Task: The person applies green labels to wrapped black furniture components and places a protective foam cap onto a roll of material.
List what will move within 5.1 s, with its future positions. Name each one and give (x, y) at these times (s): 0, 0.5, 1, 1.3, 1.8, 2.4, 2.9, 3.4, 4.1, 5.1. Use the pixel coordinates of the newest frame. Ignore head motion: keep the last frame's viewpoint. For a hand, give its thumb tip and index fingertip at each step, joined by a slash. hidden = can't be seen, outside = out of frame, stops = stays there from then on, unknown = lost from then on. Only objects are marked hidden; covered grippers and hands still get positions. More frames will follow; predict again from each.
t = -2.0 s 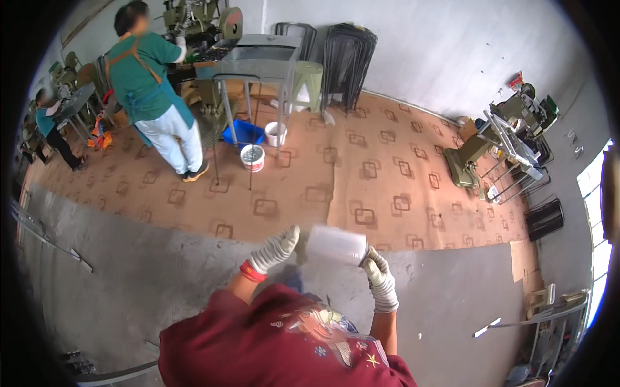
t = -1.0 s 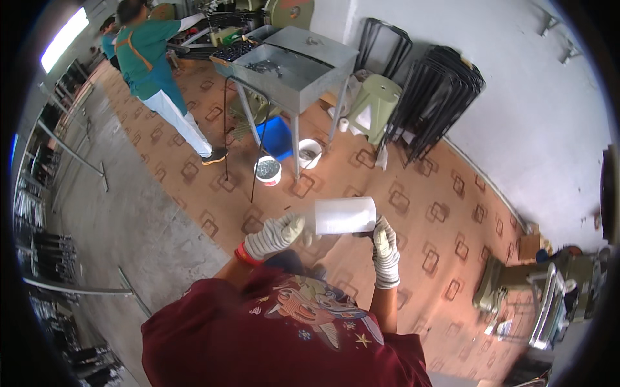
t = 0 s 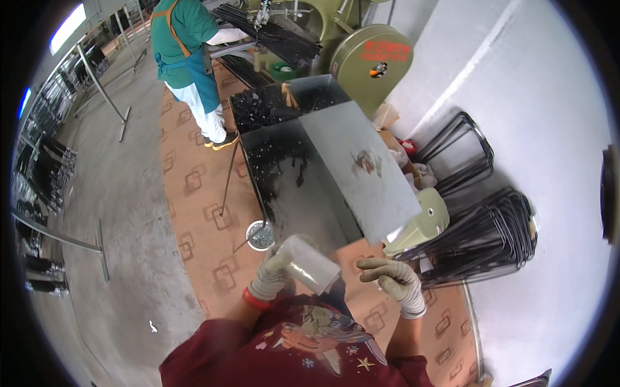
roll of clear stretch film: (310, 265) (351, 166) (359, 169) (362, 173) (366, 164) (360, 135) (372, 140) (371, 140) (369, 140) (334, 156)
short white strip with a green label: hidden hidden hidden hidden (315, 98) hidden hidden (332, 108) hidden (390, 103)
black-handled hammer: hidden (291, 121) (291, 121) (291, 121) (291, 121) (291, 121) (288, 123) (293, 82) (294, 96) (294, 96)
left hand: (288, 255)/(308, 242) (337, 167)/(332, 165) (349, 168)/(341, 170) (357, 173)/(350, 174) (353, 157)/(350, 162) (343, 127)/(339, 128) (365, 137)/(366, 141) (368, 137)/(368, 142) (358, 129)/(358, 141) (322, 133)/(324, 136)
right hand: (381, 281)/(368, 275) (369, 138)/(352, 126) (289, 112)/(291, 114) (296, 109)/(298, 111) (311, 97)/(310, 98) (328, 120)/(317, 115) (293, 127)/(282, 121) (295, 89)/(292, 80) (319, 121)/(315, 121) (382, 119)/(367, 111)

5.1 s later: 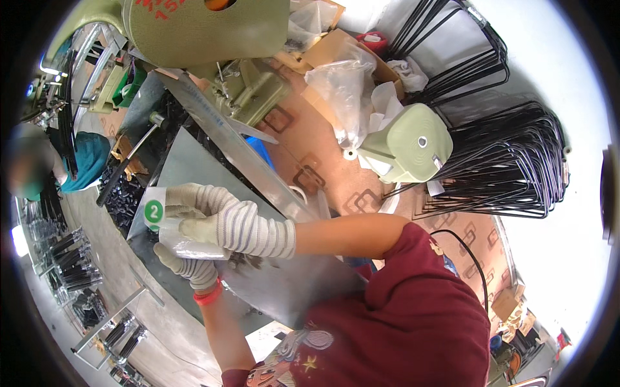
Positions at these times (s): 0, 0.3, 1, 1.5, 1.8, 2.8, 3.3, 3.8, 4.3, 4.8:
roll of clear stretch film: (194, 240) (194, 239) (223, 272) (305, 342) (350, 352) (272, 249) (237, 248) (191, 199) (206, 190) (301, 303)
short white strip with a green label: (151, 213) (182, 183) (303, 254) (388, 313) (336, 277) (188, 143) (118, 91) hidden hidden hidden
roll of green number labels: (124, 92) (124, 92) (124, 92) (124, 92) (124, 92) (124, 92) (116, 95) (109, 99) (101, 103) (170, 296)
left hand: (154, 249)/(172, 212) (152, 248)/(178, 211) (179, 282)/(196, 253) (256, 352)/(282, 322) (302, 368)/(333, 309) (210, 260)/(229, 213) (191, 263)/(202, 220) (161, 226)/(178, 189) (170, 222)/(182, 189) (247, 330)/(249, 288)
right hand: (171, 235)/(160, 201) (189, 223)/(175, 178) (325, 259)/(291, 207) (388, 311)/(374, 306) (351, 278)/(329, 245) (183, 129)/(175, 132) (120, 89)/(128, 82) (132, 89)/(135, 81) (105, 96)/(103, 97) (167, 267)/(149, 261)

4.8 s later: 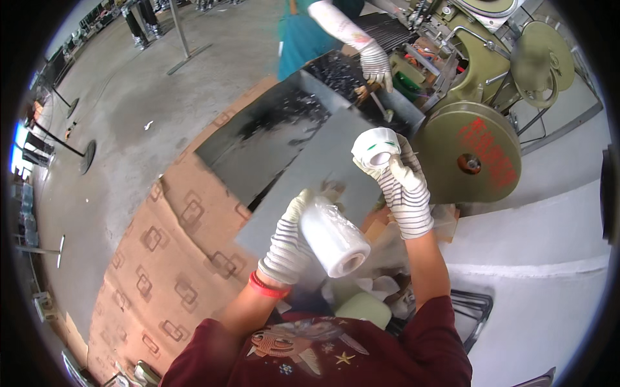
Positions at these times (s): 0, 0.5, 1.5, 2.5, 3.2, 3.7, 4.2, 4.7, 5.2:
roll of clear stretch film: (333, 237) (140, 294) (81, 165) (94, 89) (104, 58) (92, 54) (88, 47) (109, 20) (129, 4)
roll of green number labels: (377, 149) (192, 266) (98, 102) (107, 61) (110, 50) (100, 46) (106, 29) (118, 18) (125, 13)
left hand: (303, 191)/(331, 196) (120, 281)/(132, 276) (76, 168)/(82, 165) (87, 95)/(94, 92) (98, 58)/(104, 60) (88, 57)/(91, 60) (85, 48)/(88, 51) (108, 20)/(109, 21) (129, 5)/(130, 2)
right hand: (395, 155)/(384, 136) (186, 266)/(173, 267) (93, 99)/(91, 105) (101, 61)/(100, 66) (106, 49)/(106, 50) (98, 43)/(97, 47) (105, 26)/(104, 30) (118, 16)/(118, 16) (124, 11)/(127, 11)

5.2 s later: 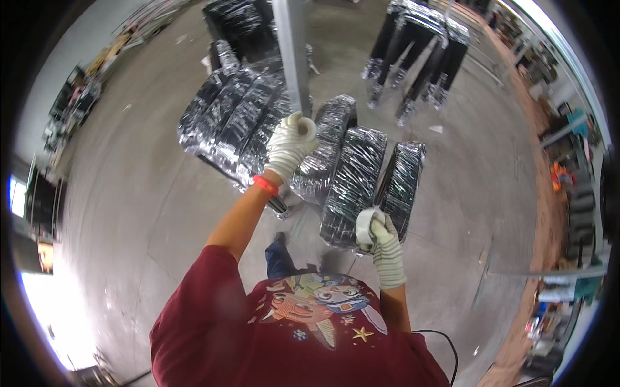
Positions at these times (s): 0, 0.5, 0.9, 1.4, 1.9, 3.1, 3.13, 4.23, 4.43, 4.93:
roll of green number labels: (368, 227) (341, 183) (342, 173) (308, 174) (308, 187) (312, 179) (313, 178) (305, 193) (306, 194) (314, 195)
left hand: (318, 143)/(299, 115) (318, 147)/(313, 116) (309, 161)/(312, 141) (296, 158)/(316, 168) (304, 171)/(327, 175) (302, 164)/(309, 161) (303, 164)/(310, 162) (311, 175)/(317, 185) stops
right hand: (372, 222)/(371, 211) (346, 178)/(354, 165) (353, 165)/(354, 157) (337, 157)/(331, 153) (318, 183)/(317, 170) (352, 204)/(369, 191) (343, 202)/(360, 187) (313, 195)/(311, 184) (313, 194)/(311, 188) (408, 199)/(409, 194)

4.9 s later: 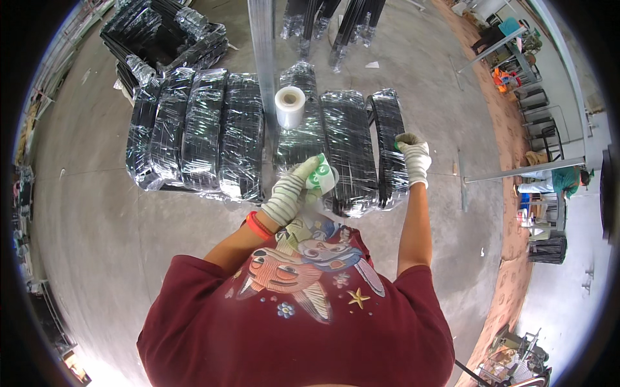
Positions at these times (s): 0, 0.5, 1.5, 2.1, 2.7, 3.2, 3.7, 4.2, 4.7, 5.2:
roll of green number labels: (321, 177) (319, 179) (318, 178) (317, 178) (315, 183) (317, 175) (321, 186) (315, 170) (302, 169) (304, 171)
left hand: (315, 162)/(321, 166) (316, 165)/(321, 169) (307, 157)/(311, 159) (309, 155)/(310, 155) (313, 158)/(311, 160) (316, 159)/(314, 159) (321, 162)/(325, 164) (306, 151)/(314, 156) (291, 147)/(299, 151) (293, 149)/(301, 154)
right hand: (398, 144)/(398, 139) (397, 145)/(403, 124) (319, 174)/(316, 157) (325, 180)/(319, 157) (320, 179)/(316, 170) (325, 180)/(322, 168) (331, 181)/(326, 172) (345, 169)/(349, 164) (354, 147)/(355, 142) (352, 143)/(363, 116)

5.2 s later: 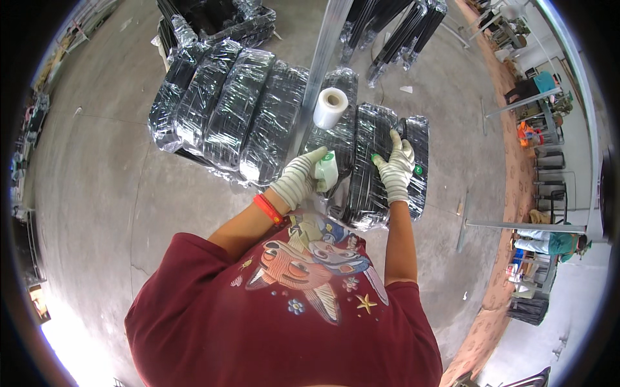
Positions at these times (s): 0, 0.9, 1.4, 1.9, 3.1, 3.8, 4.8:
roll of green number labels: (326, 171) (328, 174) (342, 201) (336, 156) (329, 182) (305, 181) (317, 176)
round green sticker: hidden hidden hidden hidden (335, 160) hidden (339, 134)
left hand: (321, 147)/(328, 154) (325, 150)/(332, 149) (356, 185)/(364, 182) (329, 133)/(334, 132) (327, 156)/(324, 157) (299, 161)/(300, 162) (319, 158)/(318, 153)
right hand: (376, 158)/(394, 134) (334, 172)/(334, 151) (414, 146)/(395, 128) (344, 156)/(347, 141) (345, 163)/(346, 158) (337, 133)/(341, 128) (322, 170)/(322, 147)

